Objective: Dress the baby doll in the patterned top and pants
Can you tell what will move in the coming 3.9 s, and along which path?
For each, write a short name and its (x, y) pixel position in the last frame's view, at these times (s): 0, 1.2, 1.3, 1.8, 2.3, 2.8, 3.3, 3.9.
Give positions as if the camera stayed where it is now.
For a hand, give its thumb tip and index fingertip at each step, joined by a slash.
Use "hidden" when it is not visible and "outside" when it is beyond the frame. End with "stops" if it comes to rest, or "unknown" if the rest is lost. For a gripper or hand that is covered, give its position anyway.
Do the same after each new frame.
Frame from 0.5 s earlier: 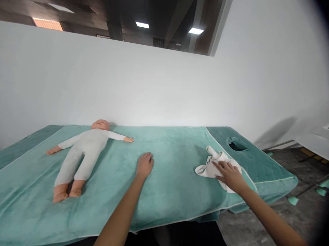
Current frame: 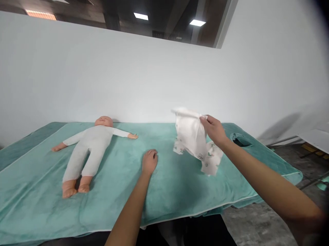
patterned white baby top: (190, 133) (162, 158) (162, 159) (165, 157) (164, 178) (148, 163) (151, 140) (159, 142)
patterned white baby pants: (212, 159) (213, 165) (217, 167) stops
left hand: (155, 155)/(158, 153) (155, 158)/(158, 158) (156, 163)/(158, 164) (167, 169)/(166, 165) (168, 147)/(164, 149) (148, 130)/(145, 127) (136, 116)/(136, 114) (133, 123)/(137, 121)
right hand: (202, 116)/(200, 124) (218, 173)/(211, 160) (211, 185)/(201, 171) (198, 172)/(193, 160) (162, 156)/(156, 139) (151, 134)/(157, 133) (170, 128)/(175, 126) (177, 121)/(171, 122)

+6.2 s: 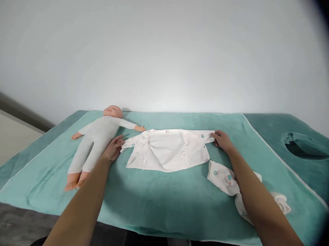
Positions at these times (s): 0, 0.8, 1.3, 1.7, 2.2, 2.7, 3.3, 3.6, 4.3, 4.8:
patterned white baby top: (168, 149) (167, 149) (167, 148) (167, 150) (166, 152) stops
left hand: (126, 142)/(124, 136) (123, 143)/(122, 137) (135, 146)/(137, 140) (139, 159)/(139, 153) (142, 173)/(149, 170) (137, 174)/(142, 176) (140, 172)/(144, 174) (138, 173)/(143, 170) (145, 139)/(146, 140) (139, 132)/(140, 134)
right hand: (211, 134)/(213, 136) (215, 134)/(213, 135) (205, 141)/(202, 136) (202, 155)/(201, 149) (204, 157)/(205, 157) (200, 169)/(196, 166) (187, 158)/(182, 149) (186, 144)/(184, 140) (189, 133)/(188, 134) (189, 131)/(188, 131)

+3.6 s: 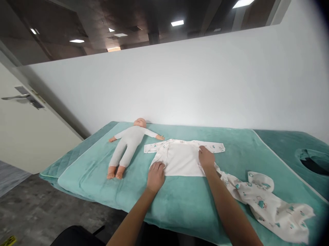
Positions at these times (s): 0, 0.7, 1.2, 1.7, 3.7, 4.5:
baby doll: (133, 137) (133, 137) (133, 137) (133, 137) (152, 145) (185, 155)
patterned white baby top: (183, 157) (185, 156) (182, 157) (183, 157) (165, 156) (165, 156)
left hand: (162, 171)/(166, 169) (167, 145)/(167, 146) (162, 140)/(162, 142) (170, 149)/(172, 145) unknown
right hand: (201, 151)/(200, 149) (204, 143)/(203, 144) (204, 142)/(203, 142) (203, 142)/(202, 143) (155, 126)/(156, 126) (188, 138)/(191, 135)

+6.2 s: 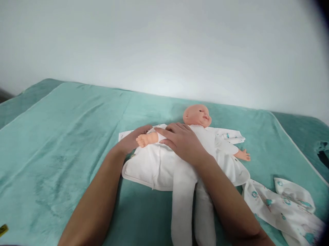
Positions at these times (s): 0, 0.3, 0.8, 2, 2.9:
baby doll: (196, 152) (198, 154) (199, 155) (193, 146) (183, 143)
patterned white baby top: (164, 165) (162, 158) (156, 163) (163, 148) (157, 144)
left hand: (156, 135)/(154, 133) (146, 130)/(143, 131) (151, 136)/(151, 134) (159, 125)/(163, 121) (142, 149)/(169, 133)
right hand: (162, 141)/(156, 130) (169, 138)/(162, 130) (175, 135)/(167, 127) (209, 137)/(213, 153) (196, 139)/(195, 130)

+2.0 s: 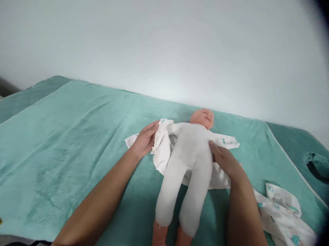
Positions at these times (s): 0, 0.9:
baby doll: (191, 148) (182, 145)
patterned white baby top: (163, 147) (159, 142)
left hand: (161, 126)/(165, 122) (146, 145)/(170, 133)
right hand: (207, 140)/(209, 155) (194, 141)/(193, 133)

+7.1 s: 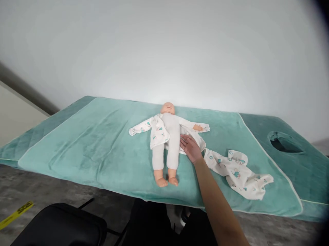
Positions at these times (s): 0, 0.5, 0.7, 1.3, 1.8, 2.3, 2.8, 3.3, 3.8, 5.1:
baby doll: (169, 130) (169, 130) (169, 130) (165, 129) (159, 129) (157, 128) (160, 128) (165, 128) stops
patterned white baby top: (160, 131) (160, 131) (184, 137) (188, 140) (181, 139) (182, 137) (185, 137) (186, 137) (169, 131) (169, 132)
right hand: (187, 138)/(186, 136) (185, 139)/(184, 137) (197, 128)/(196, 129) (202, 123)/(201, 126) (192, 126)/(194, 132) (200, 122)/(201, 129) (207, 120)/(198, 122) (193, 128)/(191, 124) (180, 146)/(170, 137) (183, 133)/(181, 132)

